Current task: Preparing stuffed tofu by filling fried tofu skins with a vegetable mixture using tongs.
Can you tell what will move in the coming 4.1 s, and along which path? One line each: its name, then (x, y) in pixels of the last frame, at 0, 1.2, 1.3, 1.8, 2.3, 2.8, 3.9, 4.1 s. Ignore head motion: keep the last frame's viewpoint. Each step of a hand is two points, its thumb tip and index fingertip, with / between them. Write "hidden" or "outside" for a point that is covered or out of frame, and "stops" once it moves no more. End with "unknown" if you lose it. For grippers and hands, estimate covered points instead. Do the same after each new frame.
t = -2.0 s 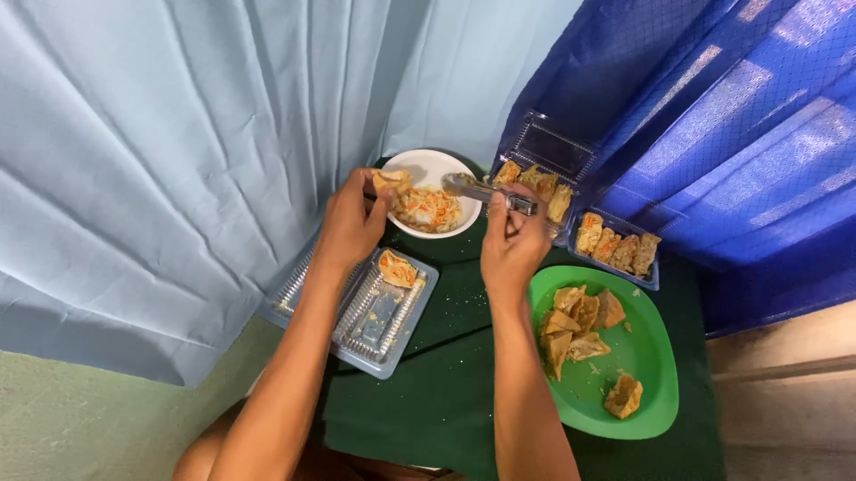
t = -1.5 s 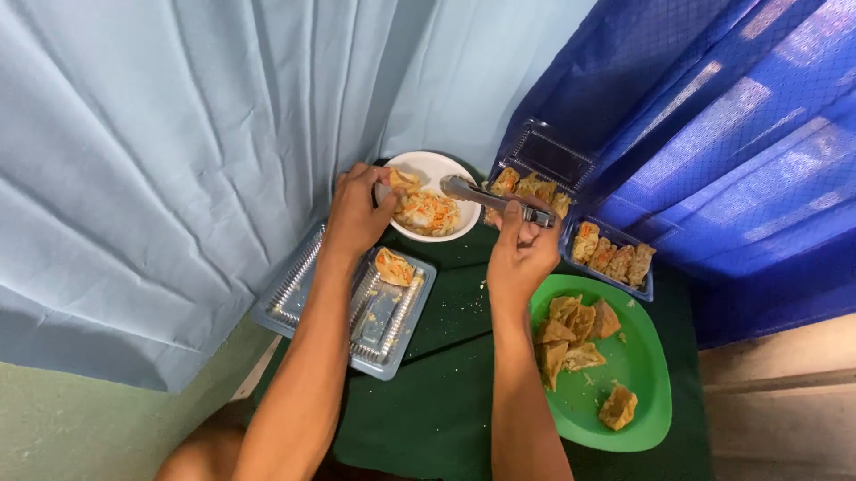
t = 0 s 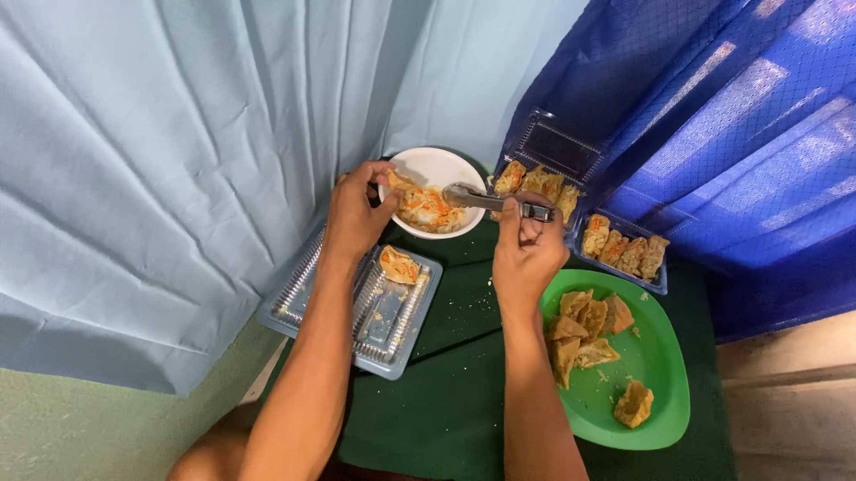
metal tongs: (496, 202) (501, 200) (495, 202) (458, 208) (471, 205) (494, 202) (458, 200) (490, 197)
left hand: (399, 196)/(391, 170) (394, 187)/(388, 163) (394, 187)/(386, 163) (398, 189)/(389, 163) (396, 188)/(389, 163) (394, 189)/(388, 162) (391, 182)/(384, 153) (389, 184)/(384, 154)
right hand: (513, 199)/(517, 196) (519, 201)/(528, 196) (507, 203)/(517, 198) (463, 212)/(474, 196) (489, 209)/(504, 198) (513, 199)/(523, 190) (466, 202)/(478, 190) (512, 198)/(523, 190)

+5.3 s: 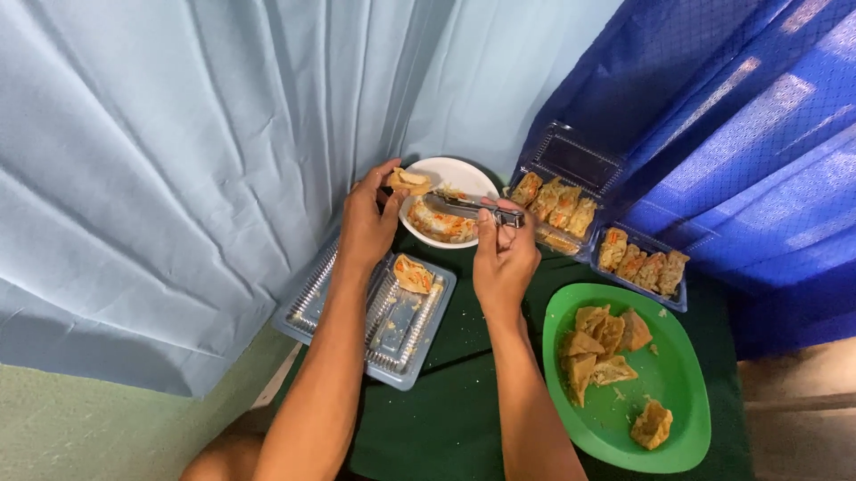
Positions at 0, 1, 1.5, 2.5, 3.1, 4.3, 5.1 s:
metal tongs: (473, 207) (514, 205) (466, 214) (508, 205) (500, 214) (505, 205) (484, 219)
left hand: (406, 192)/(400, 162) (402, 196)/(399, 165) (402, 196)/(398, 166) (401, 195)/(397, 165) (402, 197)/(397, 166) (414, 208)/(410, 177) (404, 200)/(397, 169)
right hand: (485, 212)/(496, 201) (552, 212)/(561, 207) (478, 215)/(490, 205) (547, 209)/(558, 203) (513, 216)/(529, 204) (551, 212)/(560, 205) (499, 218)/(510, 210)

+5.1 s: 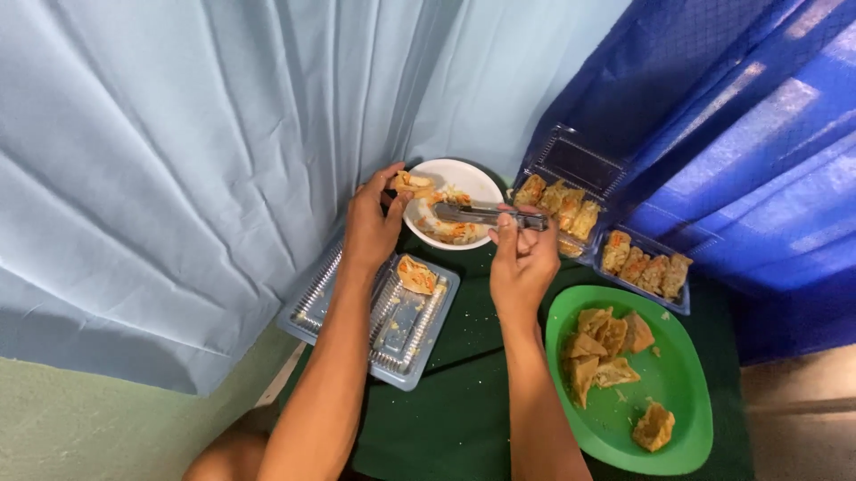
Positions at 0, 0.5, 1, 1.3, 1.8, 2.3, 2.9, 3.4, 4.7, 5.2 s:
metal tongs: (491, 216) (508, 202) (493, 218) (487, 208) (497, 213) (514, 205) (527, 204) (521, 207) (518, 216) (526, 205)
left hand: (410, 196)/(403, 165) (414, 204)/(411, 169) (407, 193)/(402, 165) (408, 195)/(401, 166) (408, 195)/(403, 165) (420, 205)/(417, 173) (417, 204)/(414, 174) (416, 205)/(415, 174) (412, 199)/(408, 171) (419, 207)/(418, 176)
right hand: (506, 215)/(517, 208) (549, 209)/(562, 204) (514, 216)/(528, 206) (504, 213)/(519, 199) (520, 212)/(532, 202) (558, 211)/(569, 208) (569, 215)/(581, 209) (559, 212)/(573, 206) (542, 216)/(557, 206) (571, 213)/(584, 207)

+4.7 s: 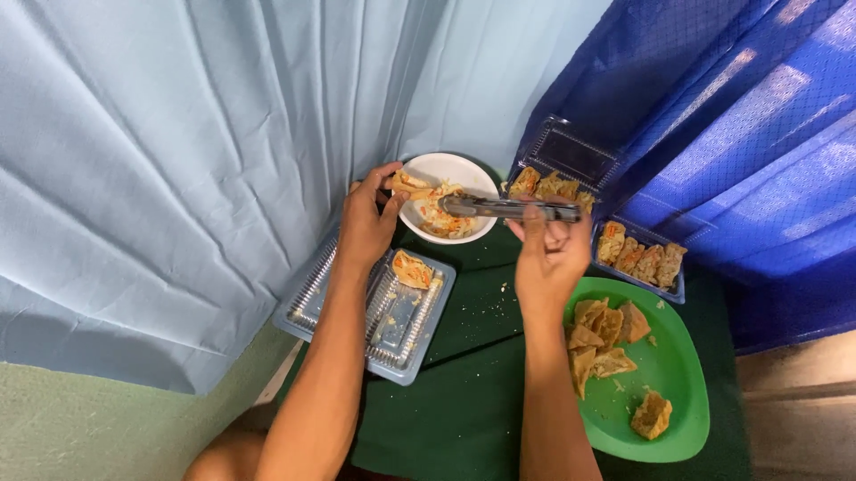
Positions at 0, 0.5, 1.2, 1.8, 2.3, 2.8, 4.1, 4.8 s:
metal tongs: (510, 208) (517, 197) (520, 208) (515, 203) (501, 206) (509, 191) (475, 217) (504, 220)
right hand: (533, 208)/(548, 198) (562, 204)/(574, 198) (533, 203)/(555, 195) (529, 203)/(550, 194) (518, 202)/(536, 195) (527, 162)/(551, 157) (473, 220)/(493, 204) (523, 219)/(541, 210)

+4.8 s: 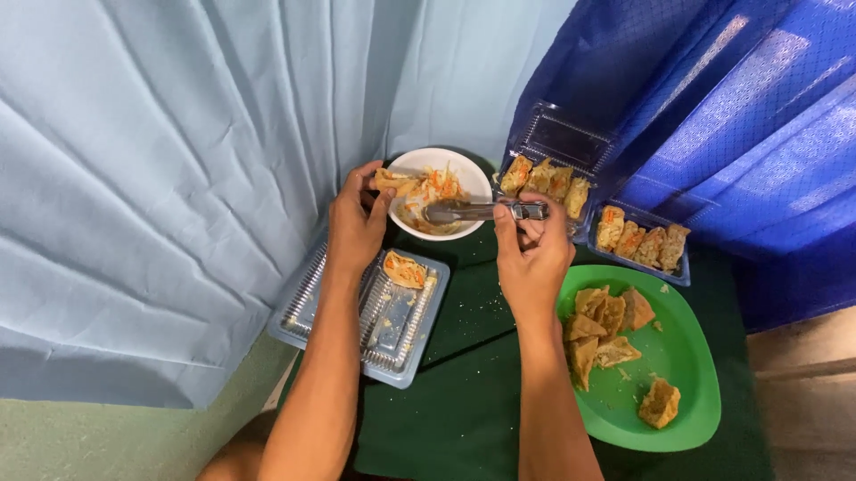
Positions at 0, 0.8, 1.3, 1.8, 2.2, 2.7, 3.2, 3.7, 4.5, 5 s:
metal tongs: (486, 211) (515, 196) (501, 196) (481, 209) (501, 203) (489, 191) (497, 196) (485, 172) (471, 165) (482, 165)
fried tofu skin: (392, 182) (408, 190) (402, 187) (395, 180) (398, 185) (401, 190) (405, 191) (397, 194) (386, 178) (386, 176)
left hand: (391, 191)/(381, 166) (401, 202)/(400, 169) (404, 200)/(398, 169) (395, 189)/(384, 164) (395, 196)/(387, 166) (405, 202)/(397, 169) (403, 205)/(399, 174) (394, 203)/(396, 179) (384, 190)/(376, 167) (386, 184)/(373, 163)
right hand: (505, 209)/(524, 198) (558, 199)/(573, 194) (541, 198)/(556, 194) (502, 214)/(522, 205) (528, 202)/(548, 199) (532, 193)/(551, 191) (536, 196)/(552, 191) (518, 166)/(540, 150) (488, 159)/(506, 138) (499, 156)/(511, 140)

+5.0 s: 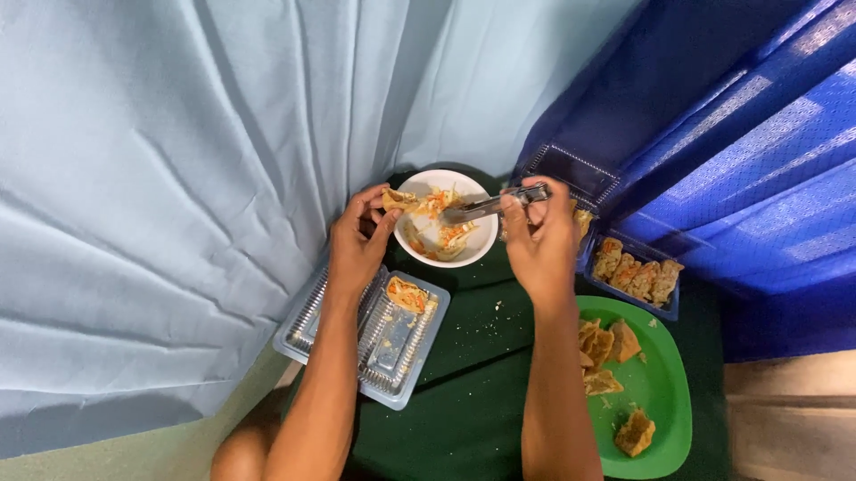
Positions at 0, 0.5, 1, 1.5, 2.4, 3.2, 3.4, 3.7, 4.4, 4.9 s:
metal tongs: (495, 204) (495, 193) (493, 199) (501, 198) (493, 198) (506, 197) (488, 202) (516, 192) stops
right hand: (512, 199)/(525, 183) (510, 194)/(529, 177) (498, 200)/(514, 183) (519, 195)/(539, 182) (529, 196)/(545, 178) (545, 196)/(561, 177) (525, 196)/(541, 179) (564, 190)/(582, 172) (533, 192)/(550, 180) (536, 190)/(552, 177)

